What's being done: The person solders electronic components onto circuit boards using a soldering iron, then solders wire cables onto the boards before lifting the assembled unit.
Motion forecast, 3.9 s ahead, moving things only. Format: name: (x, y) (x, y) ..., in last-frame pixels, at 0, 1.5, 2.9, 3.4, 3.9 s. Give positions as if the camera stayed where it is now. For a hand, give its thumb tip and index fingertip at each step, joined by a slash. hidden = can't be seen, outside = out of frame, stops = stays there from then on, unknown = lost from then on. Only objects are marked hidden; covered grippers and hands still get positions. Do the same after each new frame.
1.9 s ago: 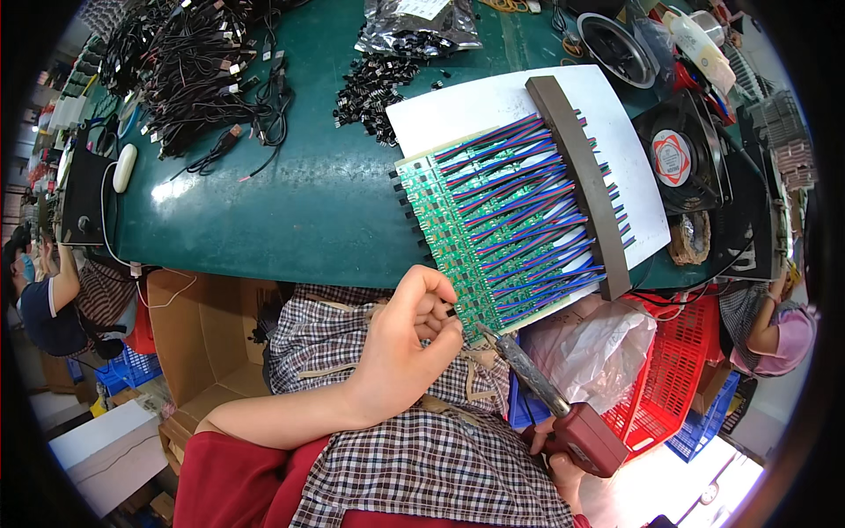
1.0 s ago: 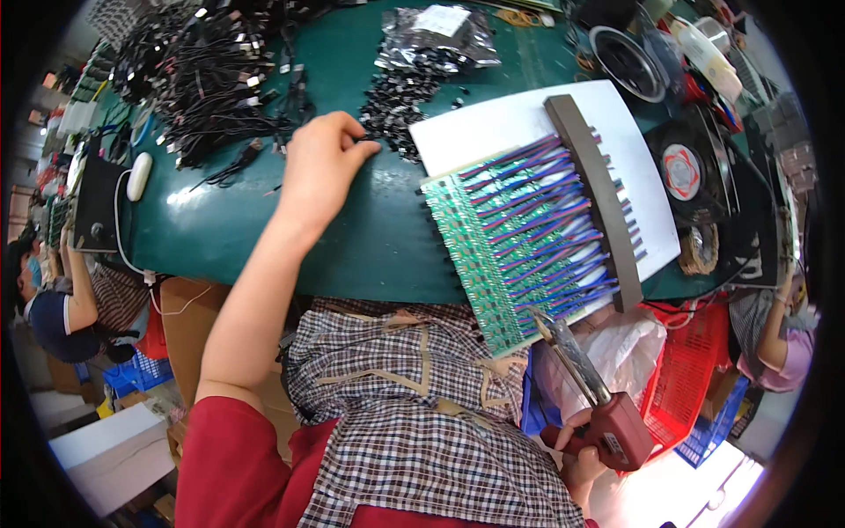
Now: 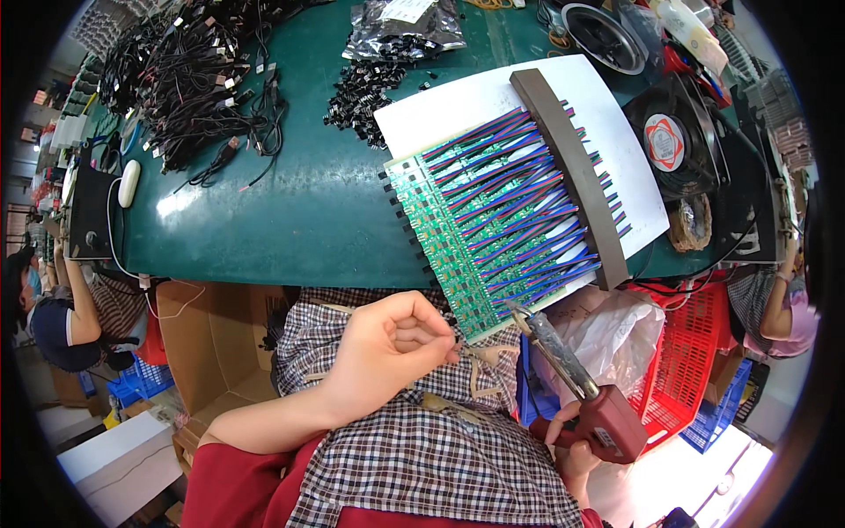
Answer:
red soldering gun: (602, 408) (579, 421) (581, 421) (602, 428) (708, 334)
small black electronic component: (456, 346) (452, 322) (453, 320) (452, 320) hidden
left hand: (448, 345)/(447, 337) (459, 335)/(455, 310) (460, 335)/(456, 315) (456, 336)/(452, 316) (446, 331)/(448, 307)
right hand: (574, 454)/(566, 408) (556, 460)/(552, 418) (548, 460)/(550, 424) (582, 465)/(567, 413) (690, 337)/(711, 327)

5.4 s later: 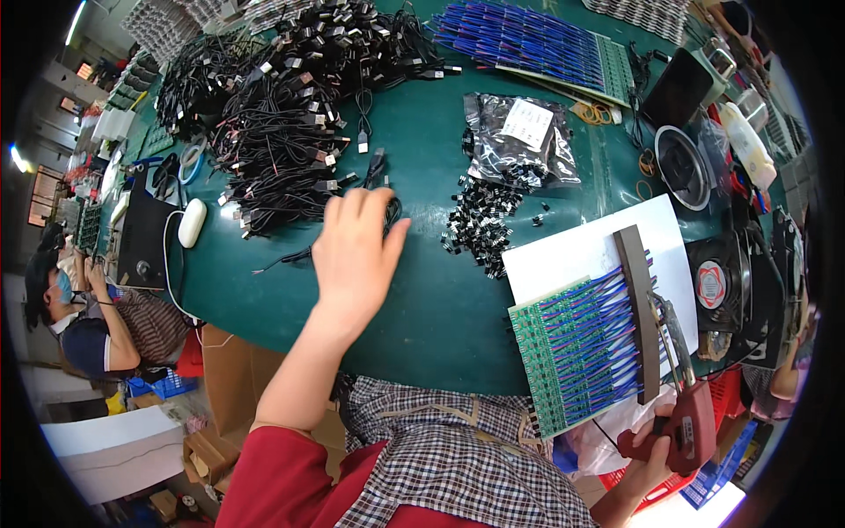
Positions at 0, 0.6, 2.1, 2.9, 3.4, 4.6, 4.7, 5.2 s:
red soldering gun: (688, 404) (681, 406) (667, 399) (606, 420) (639, 415) (598, 430) stops
black USB cable: (375, 185) (355, 228) (524, 479) (551, 458) (536, 487) (452, 329) stops
left hand: (397, 225)/(386, 197) (347, 239)/(352, 220) (538, 477)/(542, 473) (542, 445)/(547, 441) (550, 469)/(550, 476) (510, 319)/(509, 316) stops
right hand: (665, 435)/(679, 407) (656, 437)/(667, 412) (602, 449)/(636, 403) (555, 452)/(638, 400) (567, 474)/(599, 419) (547, 462)/(570, 427) (547, 461)/(571, 425) (550, 453)/(564, 429)

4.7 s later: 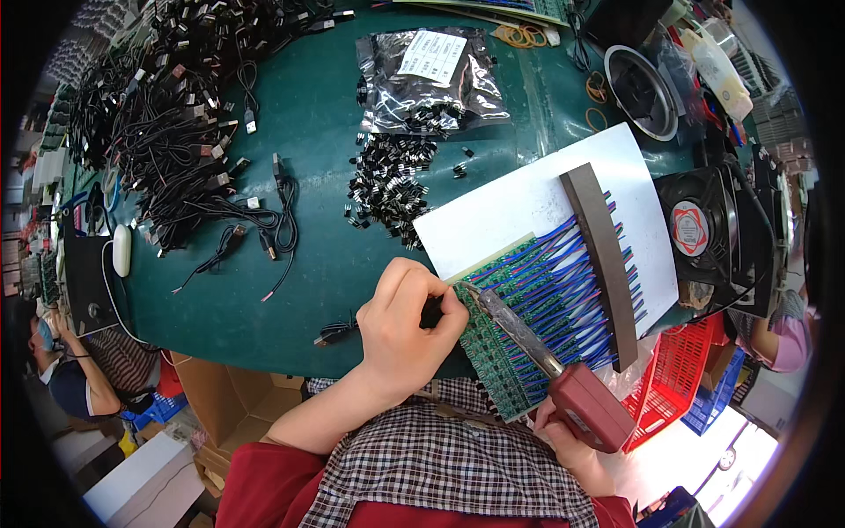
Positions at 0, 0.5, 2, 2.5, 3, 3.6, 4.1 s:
red soldering gun: (576, 392) (578, 389) (585, 394) (572, 391) (576, 395) (598, 387) (619, 383)
black USB cable: (370, 323) (370, 323) (369, 334) (425, 307) (431, 307) (380, 328) (341, 343)
right hand: (525, 429)/(544, 390) (525, 425)/(536, 397) (541, 432)/(555, 389) (529, 434)/(542, 396) (529, 433)/(546, 398) (553, 428)/(567, 380) (585, 419)/(599, 375)

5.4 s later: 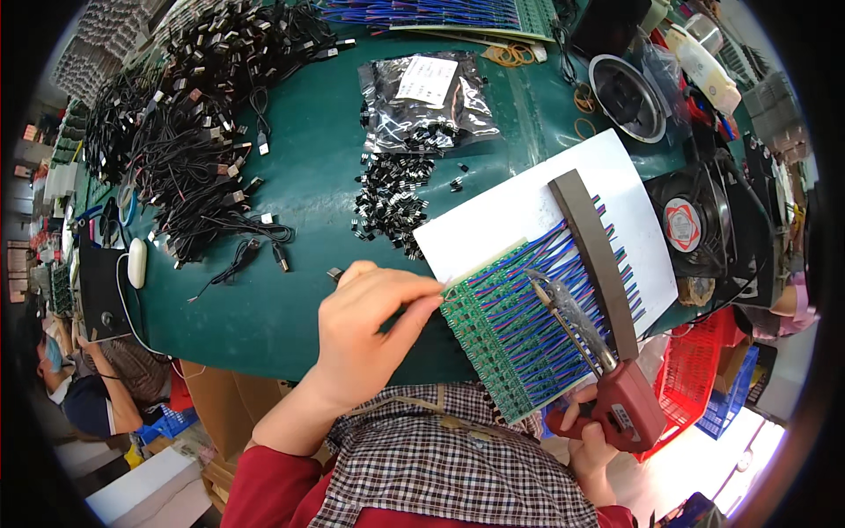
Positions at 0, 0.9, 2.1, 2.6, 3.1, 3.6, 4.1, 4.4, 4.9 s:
red soldering gun: (621, 387) (581, 403) (576, 407) (581, 407) (613, 382) (611, 378) (608, 387) (598, 397) (579, 404)
black USB cable: (271, 236) (271, 236) (271, 236) (271, 236) (263, 231) (227, 231) (341, 271) (390, 312) (392, 306)
left hand: (430, 303)/(432, 287) (435, 326)/(450, 308) (437, 334)/(455, 311) (438, 338)/(457, 310) (275, 229)/(261, 227) (200, 225)/(201, 222) (350, 269)/(352, 261) (441, 313)/(442, 311) (442, 319)/(444, 311)
right hand: (586, 430)/(592, 386) (539, 443)/(551, 400) (530, 443)/(545, 411) (537, 440)/(549, 408) (591, 421)/(587, 389) (584, 418)/(582, 386) (572, 432)/(586, 387) (566, 434)/(568, 394) (536, 440)/(542, 416)

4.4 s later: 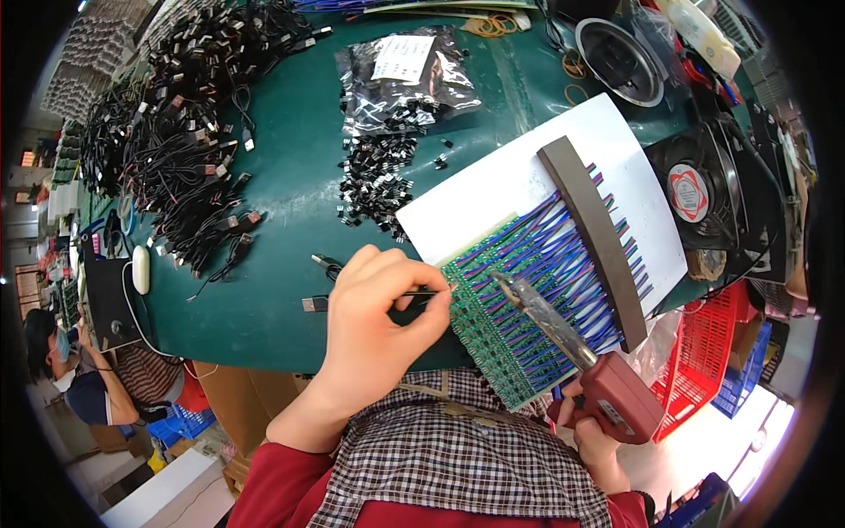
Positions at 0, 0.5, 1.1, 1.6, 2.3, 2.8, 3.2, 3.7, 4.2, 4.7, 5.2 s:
red soldering gun: (606, 380) (588, 386) (583, 392) (595, 389) (601, 390) (586, 396) (581, 399) (620, 382) (625, 365) (619, 368) (618, 375)
black USB cable: (383, 298) (387, 290) (391, 293) (393, 292) (397, 295) (381, 281) (382, 278) (361, 266) (379, 272) stops
black USB cable: (227, 263) (227, 263) (227, 263) (227, 263) (227, 263) (227, 263) (227, 263) (227, 263) (232, 259) (297, 244) (324, 277)
left hand: (431, 297)/(431, 295) (434, 303)/(434, 294) (437, 304)/(436, 296) (434, 305)/(436, 296) (446, 306)/(445, 298) (443, 307)/(441, 302) (442, 307)/(439, 301) (453, 302)/(448, 297) (233, 278)/(216, 257) (302, 246)/(285, 229) (353, 262)/(353, 263)
right hand: (573, 420)/(574, 378) (544, 425)/(550, 400) (544, 427)/(548, 404) (550, 433)/(563, 384) (571, 431)/(568, 393) (545, 431)/(556, 400) (540, 436)/(554, 402) (575, 425)/(586, 384) (588, 409)/(597, 370) (595, 412)/(602, 370) (583, 420)/(594, 373)

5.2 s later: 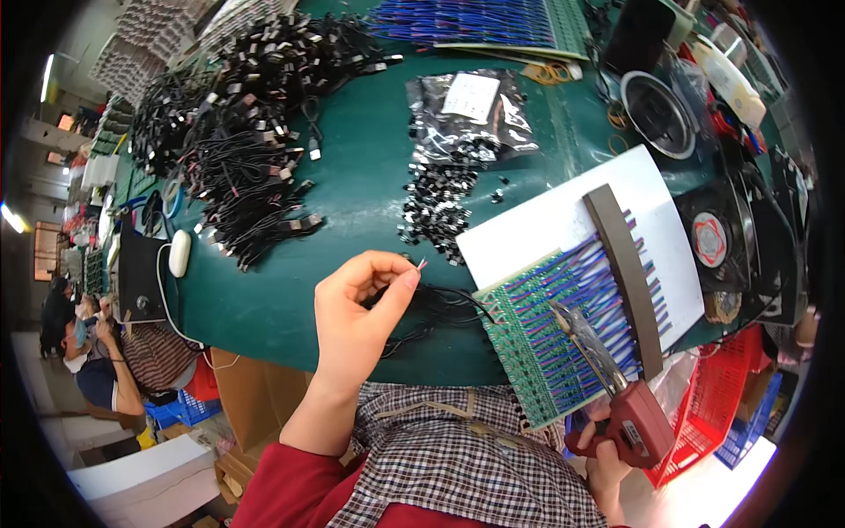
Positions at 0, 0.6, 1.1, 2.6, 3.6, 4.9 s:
red soldering gun: (632, 405) (613, 421) (601, 427) (610, 426) (613, 430) (633, 404)
black USB cable: (385, 285) (472, 340) (477, 343) (475, 344) hidden (449, 313)
small bunch of black USB cables: (291, 227) (291, 227) (291, 227) (291, 227) (291, 227) (322, 252)
left hand: (413, 276)/(412, 277) (488, 336)/(486, 336) (489, 339)/(483, 337) (488, 336)/(483, 334) (490, 339)/(486, 335) (329, 260)/(321, 252)
right hand: (596, 445)/(610, 403) (579, 457)/(582, 419) (560, 457)/(567, 436) (570, 462)/(581, 425) (562, 469)/(582, 430) (612, 439)/(615, 405)

